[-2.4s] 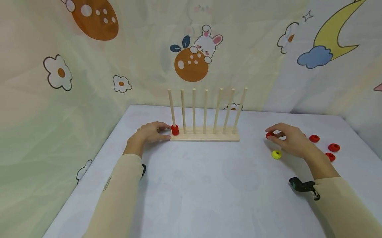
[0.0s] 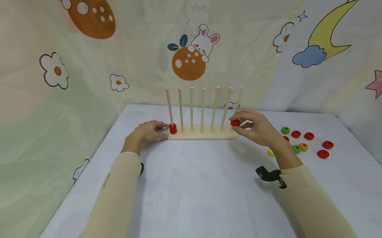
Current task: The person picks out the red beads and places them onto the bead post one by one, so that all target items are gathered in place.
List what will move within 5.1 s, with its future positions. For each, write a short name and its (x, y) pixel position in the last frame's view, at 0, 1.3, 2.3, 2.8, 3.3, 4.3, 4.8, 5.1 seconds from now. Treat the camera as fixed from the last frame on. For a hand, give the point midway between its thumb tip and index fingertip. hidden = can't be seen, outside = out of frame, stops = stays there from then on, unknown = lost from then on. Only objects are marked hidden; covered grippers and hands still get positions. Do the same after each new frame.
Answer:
red wooden bead: (235, 123) (212, 116) (191, 109) (184, 106) (176, 99) (169, 88) (172, 123) (172, 123)
right hand: (233, 126) (210, 119) (188, 111) (181, 108) (172, 101) (166, 89) (164, 99) (168, 103)

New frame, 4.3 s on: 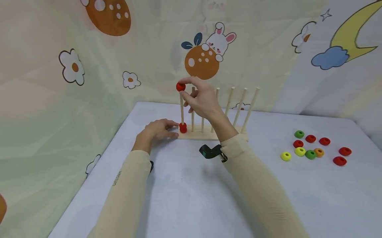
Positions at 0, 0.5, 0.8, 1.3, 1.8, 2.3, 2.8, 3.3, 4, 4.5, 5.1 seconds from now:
red wooden bead: (181, 87) (183, 122) stops
right hand: (180, 88) (178, 99) (182, 102) (193, 114) (209, 122) (226, 125) (240, 128) (258, 127) (280, 131) (293, 134) (306, 141)

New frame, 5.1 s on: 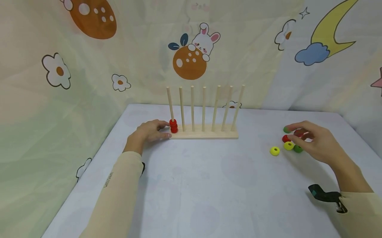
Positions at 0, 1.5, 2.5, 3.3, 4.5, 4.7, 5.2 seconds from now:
red wooden bead: (325, 153) (325, 153) (323, 154) (322, 150) (301, 136) (297, 134) (284, 129)
right hand: (291, 136) (320, 143) (324, 157) (320, 149) (303, 138) (299, 137) (286, 132)

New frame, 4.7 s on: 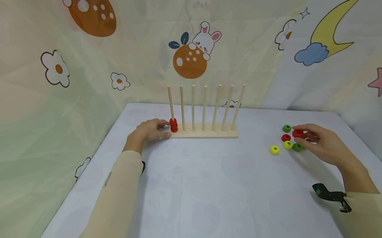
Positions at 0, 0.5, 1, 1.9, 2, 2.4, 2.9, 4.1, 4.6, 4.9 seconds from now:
red wooden bead: (298, 134) (286, 129) (272, 125) (256, 119) (254, 119) (246, 118) (236, 117) (214, 112) (208, 107) (202, 107)
right hand: (299, 136) (286, 131) (271, 128) (253, 121) (251, 121) (244, 120) (234, 119) (212, 115) (205, 109) (198, 109)

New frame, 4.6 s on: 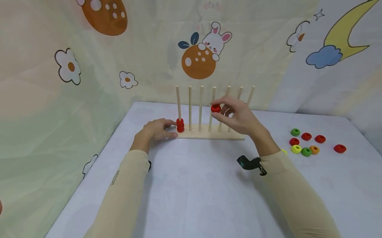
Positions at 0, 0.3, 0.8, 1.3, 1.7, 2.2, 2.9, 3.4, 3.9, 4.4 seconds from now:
red wooden bead: (216, 108) (210, 108) (199, 106) (191, 104) (186, 104) (181, 97) (178, 86) (180, 118) stops
right hand: (213, 110) (207, 110) (196, 108) (189, 107) (185, 105) (179, 98) (175, 86) (173, 90) (184, 107) (206, 119)

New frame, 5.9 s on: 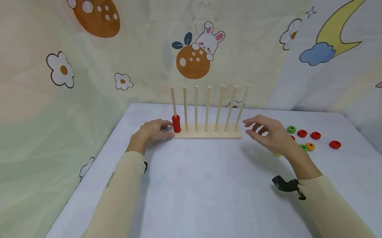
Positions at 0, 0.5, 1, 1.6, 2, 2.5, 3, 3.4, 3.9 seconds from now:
red wooden bead: (291, 139) (291, 139) (291, 139) (291, 139) (291, 139) (291, 139) (291, 139) (291, 139) (282, 129)
right hand: (248, 130) (259, 127) (265, 130) (272, 131) (281, 133) (285, 133) (287, 134) (287, 134) (280, 127)

